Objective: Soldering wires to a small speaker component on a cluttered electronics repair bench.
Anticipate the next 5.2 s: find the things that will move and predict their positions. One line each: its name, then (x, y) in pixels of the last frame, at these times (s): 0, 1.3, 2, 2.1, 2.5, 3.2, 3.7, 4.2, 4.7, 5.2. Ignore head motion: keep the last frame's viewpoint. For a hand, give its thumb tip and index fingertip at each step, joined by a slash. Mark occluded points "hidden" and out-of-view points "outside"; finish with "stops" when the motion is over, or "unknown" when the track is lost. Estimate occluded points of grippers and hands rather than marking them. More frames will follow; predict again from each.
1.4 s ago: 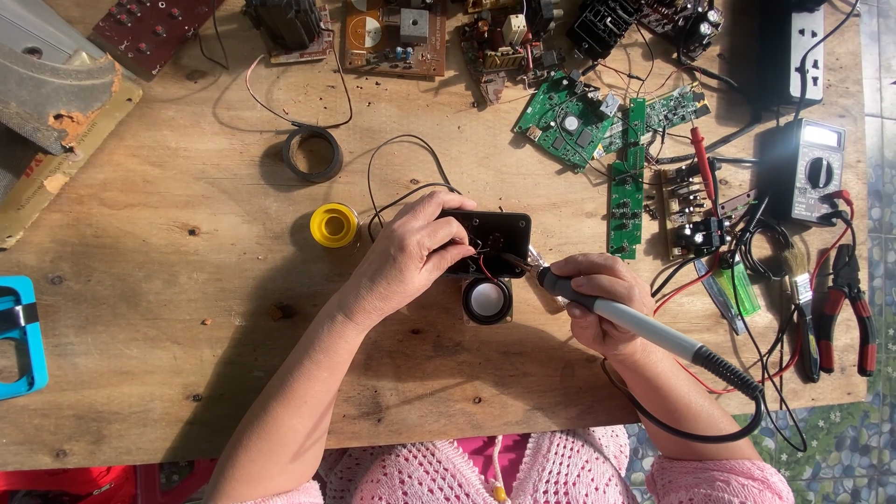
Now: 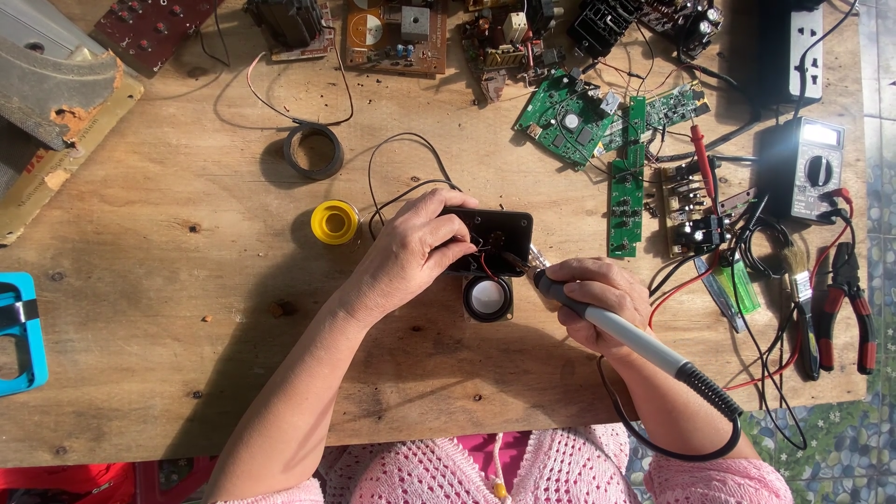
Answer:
grey and black soldering iron: (622, 329) (631, 314) (641, 305) (637, 303) (634, 307) stops
right hand: (558, 316)/(566, 292) (568, 299)/(574, 279) (582, 294)/(581, 274) (579, 296)/(581, 274) (575, 298)/(578, 275) (569, 296)/(577, 274) (568, 296)/(576, 274) (577, 300)/(583, 277) stops

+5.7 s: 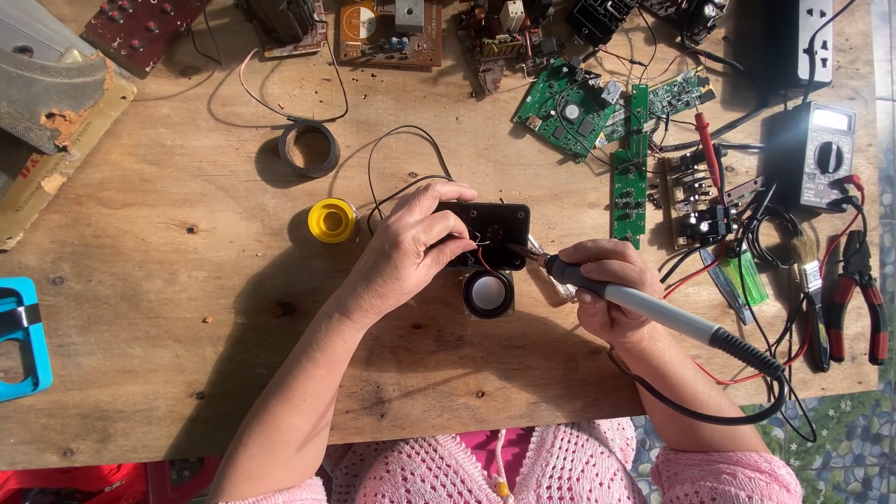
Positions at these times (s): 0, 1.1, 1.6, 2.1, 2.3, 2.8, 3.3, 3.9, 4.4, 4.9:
grey and black soldering iron: (640, 304) (651, 302) (662, 308) (653, 307) (653, 308) (652, 308) (639, 306) stops
left hand: (474, 242)/(461, 242) (486, 242)/(477, 245) (494, 244)/(482, 247) stops
right hand: (583, 294)/(585, 273) (594, 293)/(592, 272) (604, 301)/(602, 276) (597, 296)/(595, 275) (594, 294)/(597, 276) (594, 297)/(595, 278) (584, 294)/(586, 278) stops

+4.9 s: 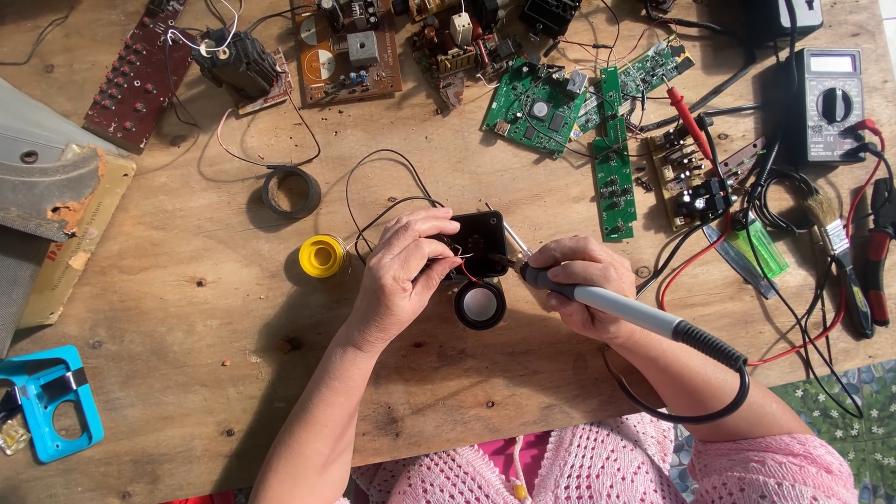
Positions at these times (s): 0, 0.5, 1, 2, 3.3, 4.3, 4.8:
grey and black soldering iron: (609, 304) (616, 310) (626, 316) (594, 276) (624, 293) (596, 328) (574, 347)
right hand: (551, 298)/(552, 276) (555, 307)/(557, 281) (568, 314)/(566, 285) (537, 284)/(538, 262) (564, 285)/(566, 266) (536, 314)/(545, 291) (520, 327)/(523, 301)

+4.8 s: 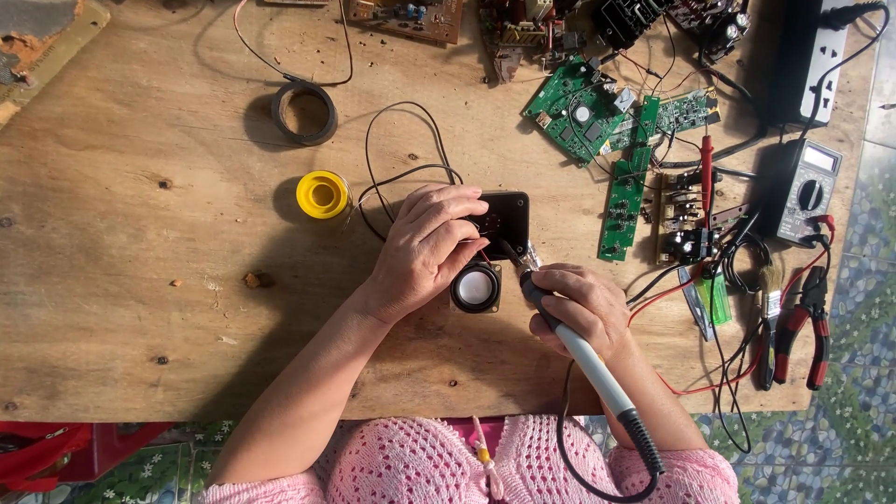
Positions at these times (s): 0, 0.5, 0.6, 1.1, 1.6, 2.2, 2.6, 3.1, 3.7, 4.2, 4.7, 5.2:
grey and black soldering iron: (582, 356) (582, 353) (587, 347) (604, 294) (598, 238) (616, 249) (604, 238) (610, 238) (603, 239) (607, 232) stops
right hand: (531, 324)/(544, 300) (529, 322)/(542, 297) (531, 319)/(546, 296) (539, 278)/(552, 257) (531, 246)/(541, 224) (550, 249)/(560, 229) (542, 242)/(550, 222) (549, 238)/(556, 221) (543, 240)/(551, 220) (546, 239)/(554, 219) (551, 229)/(558, 215) (545, 231)/(554, 220)

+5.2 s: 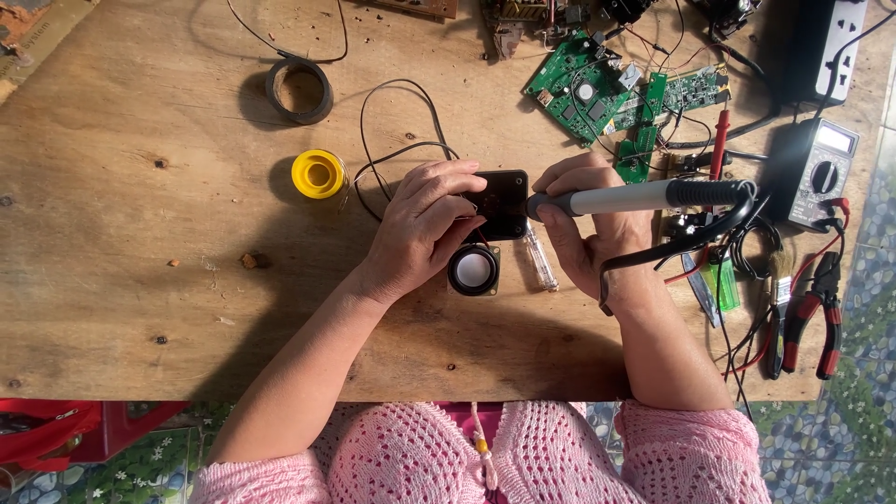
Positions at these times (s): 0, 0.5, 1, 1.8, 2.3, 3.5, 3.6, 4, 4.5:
grey and black soldering iron: (608, 199) (609, 199) (621, 197) (616, 197) (613, 197) (603, 210) (607, 208) (616, 203) (621, 215)
right hand: (542, 205)/(552, 194) (545, 207)/(552, 195) (558, 209)/(554, 180) (551, 210)/(586, 187) (555, 205)/(584, 183) (543, 219)/(583, 196) (541, 215)/(576, 194) (548, 214)/(577, 192) (555, 223)/(580, 191)

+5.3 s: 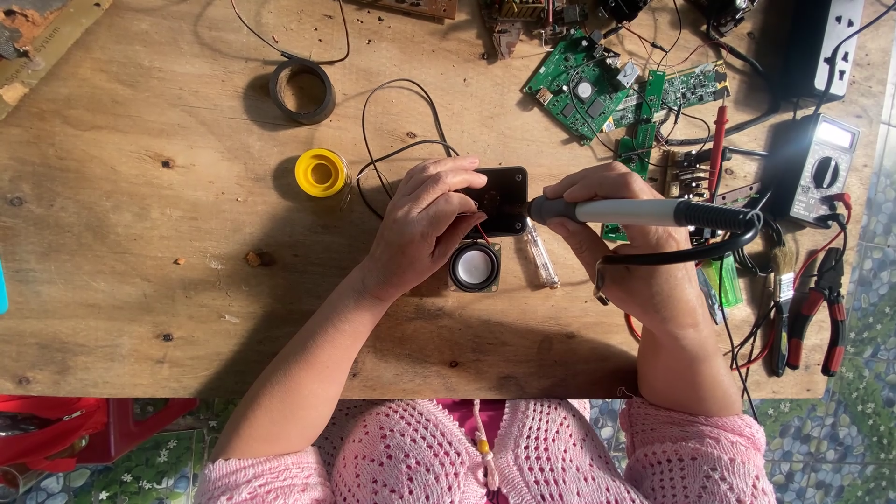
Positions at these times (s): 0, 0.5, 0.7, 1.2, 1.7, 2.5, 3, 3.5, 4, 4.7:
grey and black soldering iron: (613, 211) (612, 213) (616, 213) (617, 216) (604, 226) (582, 253) (604, 246) (602, 238) (602, 230) (618, 213)
right hand: (544, 216)/(568, 197) (543, 218)/(566, 200) (543, 217)/(566, 202) (549, 219)/(571, 204) (535, 223)/(559, 211) (531, 240)/(544, 235) (547, 242)/(563, 230) (550, 237)/(560, 221) (547, 230)/(562, 214) (560, 217)/(571, 200)

